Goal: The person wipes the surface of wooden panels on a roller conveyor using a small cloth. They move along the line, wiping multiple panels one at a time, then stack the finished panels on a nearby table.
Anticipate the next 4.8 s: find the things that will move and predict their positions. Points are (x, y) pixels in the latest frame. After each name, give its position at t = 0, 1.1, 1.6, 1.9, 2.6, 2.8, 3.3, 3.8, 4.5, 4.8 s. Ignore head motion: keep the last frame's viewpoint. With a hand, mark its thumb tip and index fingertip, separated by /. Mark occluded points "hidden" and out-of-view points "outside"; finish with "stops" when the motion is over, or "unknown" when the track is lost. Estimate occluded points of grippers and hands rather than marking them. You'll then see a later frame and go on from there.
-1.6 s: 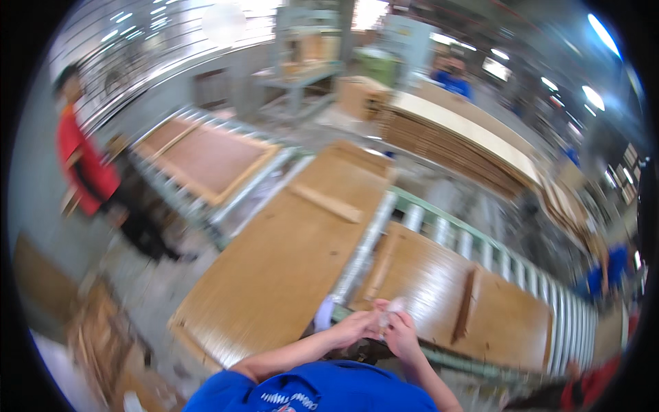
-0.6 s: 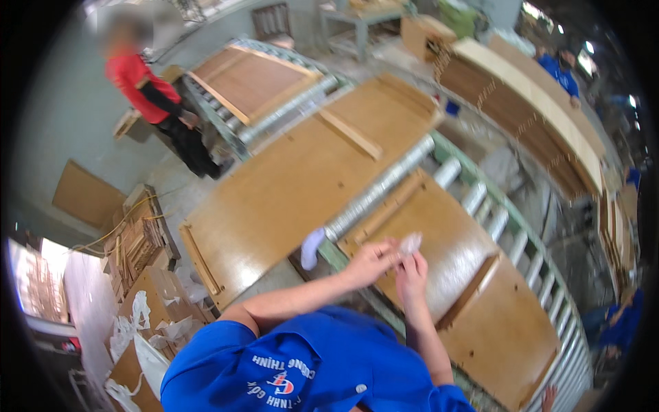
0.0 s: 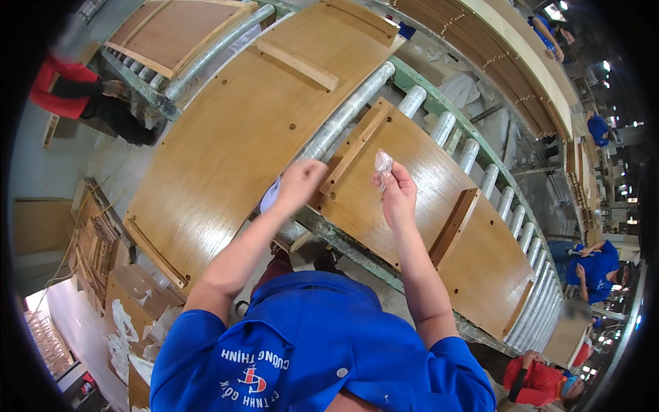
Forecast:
small white glue bag: (383, 164) (319, 190) (319, 191) (322, 185) (357, 139) (358, 140) (371, 119) (388, 103) (349, 142) (334, 177)
left hand: (324, 168)/(323, 169) (266, 138)/(263, 131) stops
right hand: (387, 172)/(383, 164) (322, 186)/(319, 185) (324, 187)/(323, 189) (329, 181)/(327, 182) (357, 137)/(361, 140) (358, 138)/(361, 140) (370, 120)/(374, 122) (388, 99)/(392, 102) (351, 138)/(351, 138) (338, 173)/(338, 175)

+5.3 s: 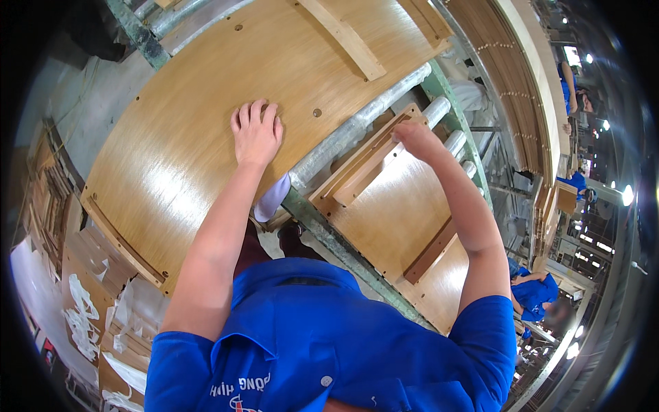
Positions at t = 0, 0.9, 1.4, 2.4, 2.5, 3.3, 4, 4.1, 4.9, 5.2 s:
small white glue bag: (396, 134) (388, 194) (330, 208) (330, 213) (330, 214) (380, 269) (389, 280) (395, 286) (411, 301) (413, 300)
left hand: (277, 120)/(274, 106) (272, 118)/(269, 104) (275, 115)/(273, 100) (274, 114)/(272, 99) (274, 114)/(272, 99) (271, 109)/(269, 95) (349, 228)/(355, 217) (356, 230)/(360, 216) (346, 298)/(348, 292) (307, 281)/(306, 273)
right hand: (401, 137)/(401, 138) (395, 192)/(393, 183) (332, 212)/(332, 201) (332, 219)/(334, 214) (332, 220)/(334, 215) (382, 272)/(383, 268) (390, 282)/(390, 279) (396, 289)/(396, 286) (411, 304)/(412, 302) (415, 303)/(417, 299)

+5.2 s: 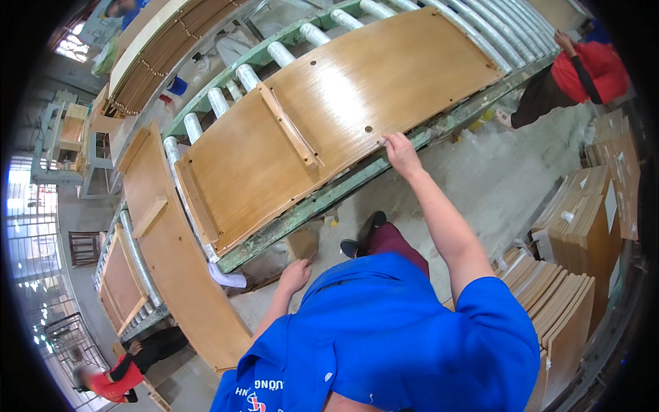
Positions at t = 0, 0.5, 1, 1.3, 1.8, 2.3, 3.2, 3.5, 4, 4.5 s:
small white glue bag: (382, 142) (382, 143) (415, 124) (445, 108) (453, 102) (482, 89) (505, 78) (497, 82) (434, 152) (497, 176)
left hand: (310, 268)/(310, 263) (313, 293)/(312, 294) (332, 256)/(331, 255) (343, 260)/(342, 260) (356, 246)/(355, 248) (363, 237)/(360, 238) (365, 225)/(363, 227) (370, 209)/(367, 211) (437, 164)/(436, 165) (492, 186)/(489, 184)
right hand: (387, 140)/(385, 135) (385, 141)/(384, 138) (419, 121)/(417, 118) (448, 105)/(446, 104) (456, 100)/(455, 99) (484, 86)/(482, 86) (510, 76)/(507, 78) (499, 82)/(496, 79) (442, 153)/(434, 146) (497, 182)/(489, 175)

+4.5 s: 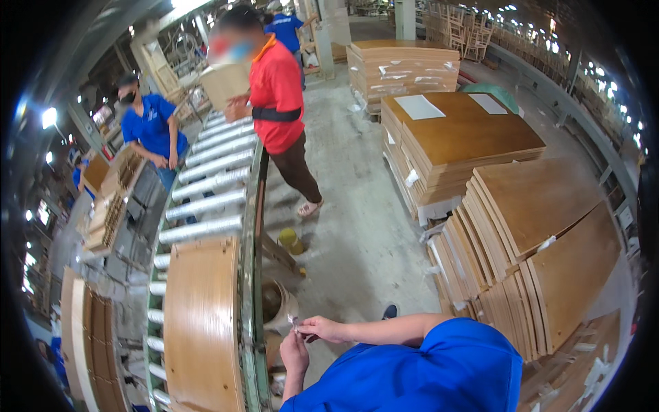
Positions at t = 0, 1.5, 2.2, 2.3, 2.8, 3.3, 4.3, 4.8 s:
small white glue bag: (295, 324) (383, 89) (357, 58) (357, 53) (370, 45) (377, 39) (384, 40) (365, 43)
left hand: (300, 334)/(301, 332) (379, 91)/(381, 94) (357, 63)/(357, 64) (356, 56)/(357, 58) (366, 46)/(369, 49) (374, 39)/(375, 42) (371, 75)/(370, 78) (374, 91)/(375, 95)
right hand: (298, 330)/(291, 332) (381, 91)/(376, 90) (357, 60)/(353, 61) (357, 55)/(353, 56) (368, 47)/(367, 48) (375, 39)/(374, 38) (385, 39)/(383, 39) (366, 42)/(364, 42)

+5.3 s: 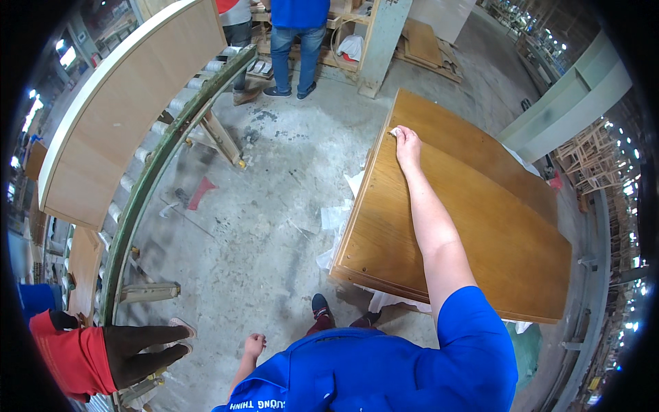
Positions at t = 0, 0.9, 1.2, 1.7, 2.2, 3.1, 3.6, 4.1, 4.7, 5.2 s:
small white glue bag: (396, 133) (398, 139) (392, 159) (383, 184) (376, 199) (357, 253) (358, 254) (355, 254) (373, 265) (385, 269)
left hand: (264, 333)/(266, 337) (266, 325)/(269, 329) (271, 320)/(272, 324) (274, 318)/(276, 322) (272, 321)/(274, 324) (278, 311)/(280, 313) stops
right hand: (398, 128)/(398, 125) (400, 135)/(400, 135) (396, 156)/(395, 155) (387, 182)/(386, 181) (380, 199)/(379, 197) (361, 255)/(361, 253) (364, 253)/(360, 243) (354, 257)/(355, 248) (374, 267)/(375, 262) (385, 271)/(385, 266)

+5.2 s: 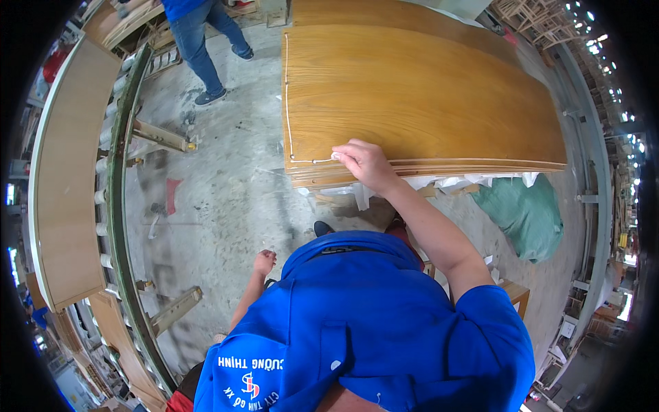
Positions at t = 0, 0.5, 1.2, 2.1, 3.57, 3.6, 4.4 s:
small white glue bag: (338, 156) (415, 151) (441, 153) (506, 156) (541, 160) (541, 160) (561, 163)
left hand: (276, 251)/(277, 254) (285, 237)/(285, 240) (294, 234)/(293, 238) (361, 217)/(357, 221) (414, 196)/(408, 199) (414, 195)/(408, 199) (432, 196)/(426, 199)
right hand: (339, 157)/(337, 153) (417, 151)/(418, 148) (444, 154)/(443, 151) (508, 157)/(508, 155) (543, 162)/(543, 161) (542, 162)/(542, 161) (562, 164)/(562, 163)

